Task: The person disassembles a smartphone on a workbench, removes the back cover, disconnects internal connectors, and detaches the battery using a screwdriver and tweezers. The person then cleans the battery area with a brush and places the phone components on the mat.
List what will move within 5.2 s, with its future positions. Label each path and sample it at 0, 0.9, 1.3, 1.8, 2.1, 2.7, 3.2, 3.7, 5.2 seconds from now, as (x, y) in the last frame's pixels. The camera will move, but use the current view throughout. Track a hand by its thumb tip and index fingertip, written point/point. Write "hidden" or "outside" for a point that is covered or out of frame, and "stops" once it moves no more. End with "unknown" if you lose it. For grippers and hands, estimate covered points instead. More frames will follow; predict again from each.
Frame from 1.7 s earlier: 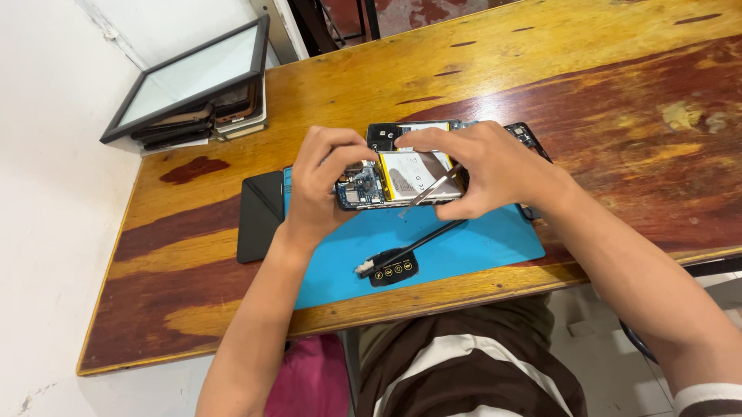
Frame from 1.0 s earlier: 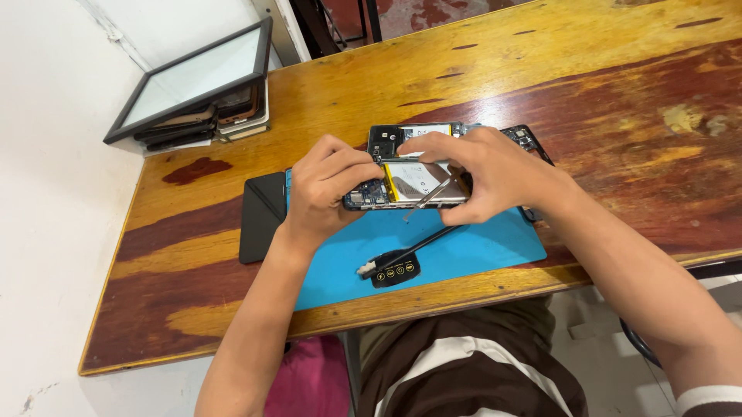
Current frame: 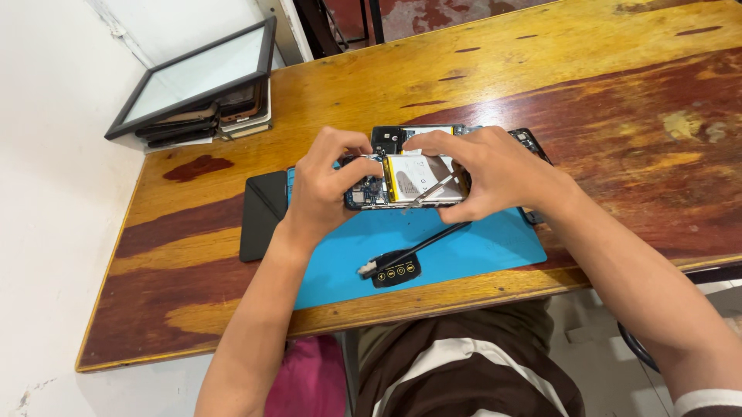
left hand: (383, 182)/(377, 169) (381, 171)/(369, 144) (379, 178)/(375, 161) (376, 180)/(379, 167) (383, 183)/(382, 168) (381, 178)/(380, 163) (382, 179)/(382, 161) (390, 186)/(384, 167) (381, 175)/(378, 161)

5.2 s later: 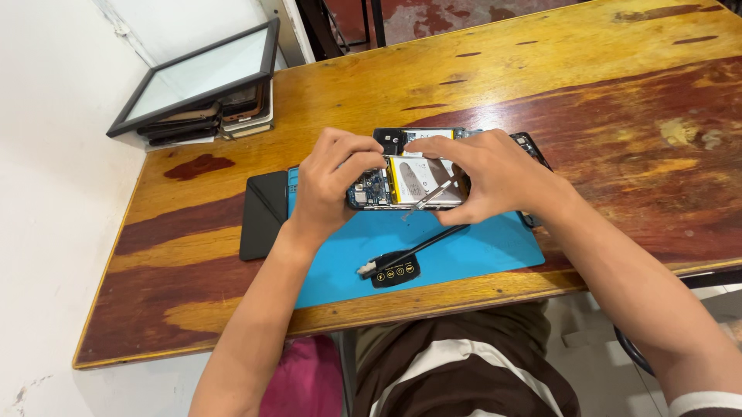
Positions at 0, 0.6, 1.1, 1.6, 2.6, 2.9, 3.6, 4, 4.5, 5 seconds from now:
opened smartphone with white battery and blue circuit board: (408, 183) (411, 184) (414, 154) (401, 157) (407, 161) (408, 162) (411, 161) (413, 164) (410, 161) (319, 134)
thin metal screwdriver: (434, 195) (437, 189) (434, 151) (443, 130) (452, 115) (453, 115) (456, 112) (463, 105) (462, 108) (425, 172)
left hand: (382, 177)/(379, 162) (393, 192)/(387, 185) (408, 162)/(434, 162) (410, 169)/(410, 146) (419, 175)/(419, 153) (420, 175)/(420, 152) (422, 176)/(423, 153) (424, 178)/(425, 157) (420, 176)/(420, 155) (325, 123)/(327, 108)
right hand: (439, 213)/(413, 150) (440, 215)/(409, 148) (419, 178)/(435, 129) (426, 145)/(421, 146) (438, 127)/(432, 130) (439, 127)/(432, 131) (443, 120)/(437, 138) (447, 113)/(440, 128) (447, 114)/(437, 123) (412, 179)/(408, 171)

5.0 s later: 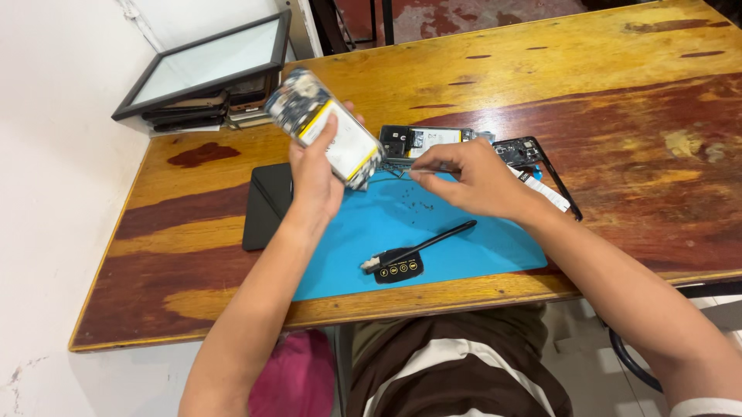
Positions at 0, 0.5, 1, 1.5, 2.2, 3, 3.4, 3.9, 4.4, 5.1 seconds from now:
opened smartphone with white battery and blue circuit board: (326, 129) (297, 139) (321, 144) (324, 142) (326, 145) (357, 155) (387, 187) (379, 250) stops
thin metal screwdriver: (431, 171) (437, 162) (448, 172) hidden hidden (437, 179) stops
black cleaning brush: (419, 247) (419, 247) (419, 247) (419, 247) (444, 191) (470, 139) (447, 186) (419, 243) (455, 180) (561, 137)
black pry card with yellow icons: (398, 266) (398, 266) (398, 266) (398, 266) (425, 215) (473, 153) (477, 161) (482, 171) stops
left hand: (333, 118)/(336, 103) (292, 119)/(302, 101) (322, 140)/(335, 111) (314, 136)/(334, 108) (313, 141)/(337, 109) (360, 153)/(362, 115) (245, 121)/(351, 112) (335, 126)/(340, 126) (338, 127)/(349, 134) (368, 135)/(368, 138)
right hand: (417, 178)/(413, 170) (434, 168)/(448, 167) (456, 181)/(461, 174) (414, 230)/(417, 198) (418, 214)/(411, 204) (432, 178)/(446, 124) (428, 230)/(420, 183) (420, 279)/(422, 225) (443, 211)/(442, 187) (515, 164)/(514, 138)

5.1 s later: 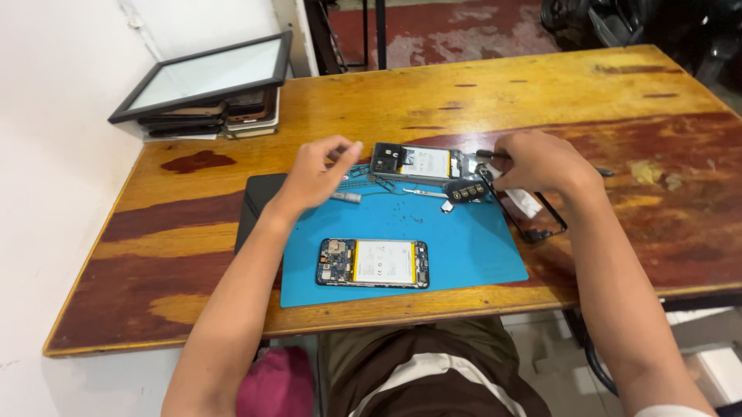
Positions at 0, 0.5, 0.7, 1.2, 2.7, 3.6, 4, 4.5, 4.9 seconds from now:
black cleaning brush: (539, 162) (461, 156) (516, 123) (525, 140) (450, 175) (482, 141) (449, 172) stops
black pry card with yellow icons: (466, 191) (466, 191) (466, 191) (466, 191) (436, 200) stops
white glue tube: (521, 199) (380, 205) (326, 166) (301, 165) (292, 176) hidden hidden hidden hidden
black plastic phone frame: (527, 206) (527, 206) (527, 206) (527, 206) (419, 185) (382, 148) (383, 152) stops
left hand: (361, 151)/(360, 154) (398, 197)/(398, 192) (335, 165)/(327, 168) (313, 169)/(295, 158) (375, 210)/(380, 159) (363, 169)/(359, 133) (362, 171)/(359, 138) stops
right hand: (497, 185)/(496, 162) (430, 170)/(428, 149) (489, 127)/(501, 122) (518, 168)/(521, 160) (443, 216)/(440, 177) (456, 155)/(480, 168) (435, 214)/(463, 193) stops

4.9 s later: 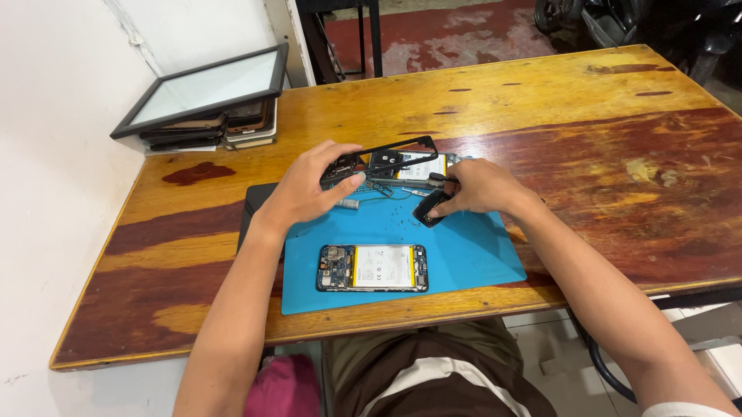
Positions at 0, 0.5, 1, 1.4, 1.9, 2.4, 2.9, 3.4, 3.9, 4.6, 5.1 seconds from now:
black cleaning brush: (445, 178) (444, 175) (452, 184) (448, 184) (454, 183) (453, 189) (450, 188) (437, 237) (424, 245) stops
black pry card with yellow icons: (431, 208) (431, 207) (449, 227) (467, 261) stops
small silver and black speaker module: hidden hidden hidden (444, 204) (447, 205) (447, 206) (446, 210) (425, 271) (421, 279) stops
right hand: (437, 221)/(459, 200) (435, 216)/(456, 193) (442, 209)/(440, 208) (440, 213)/(440, 202) (457, 212)/(445, 198) (454, 219)/(442, 204) (444, 222)/(445, 209) (428, 265)/(418, 268) (417, 276)/(417, 268) (423, 296)/(434, 257) (424, 292)/(442, 248)

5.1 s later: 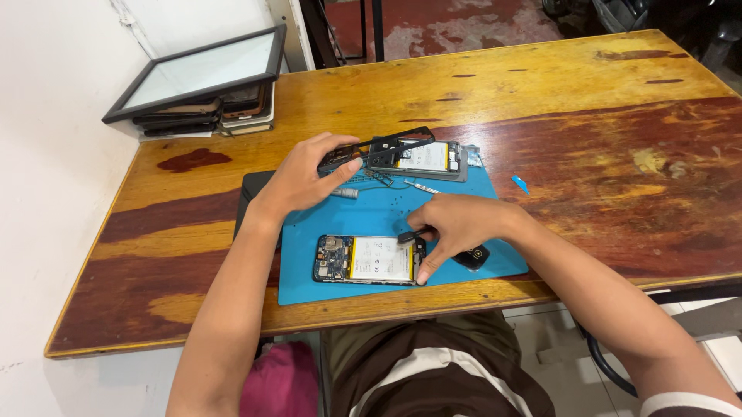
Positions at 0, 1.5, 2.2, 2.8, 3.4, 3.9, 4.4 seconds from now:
right hand: (423, 282)/(442, 238) (421, 284)/(432, 241) (419, 282)/(428, 248) (418, 289)/(426, 251) (419, 291)/(428, 251) (422, 290)/(428, 255) (421, 285)/(423, 249)

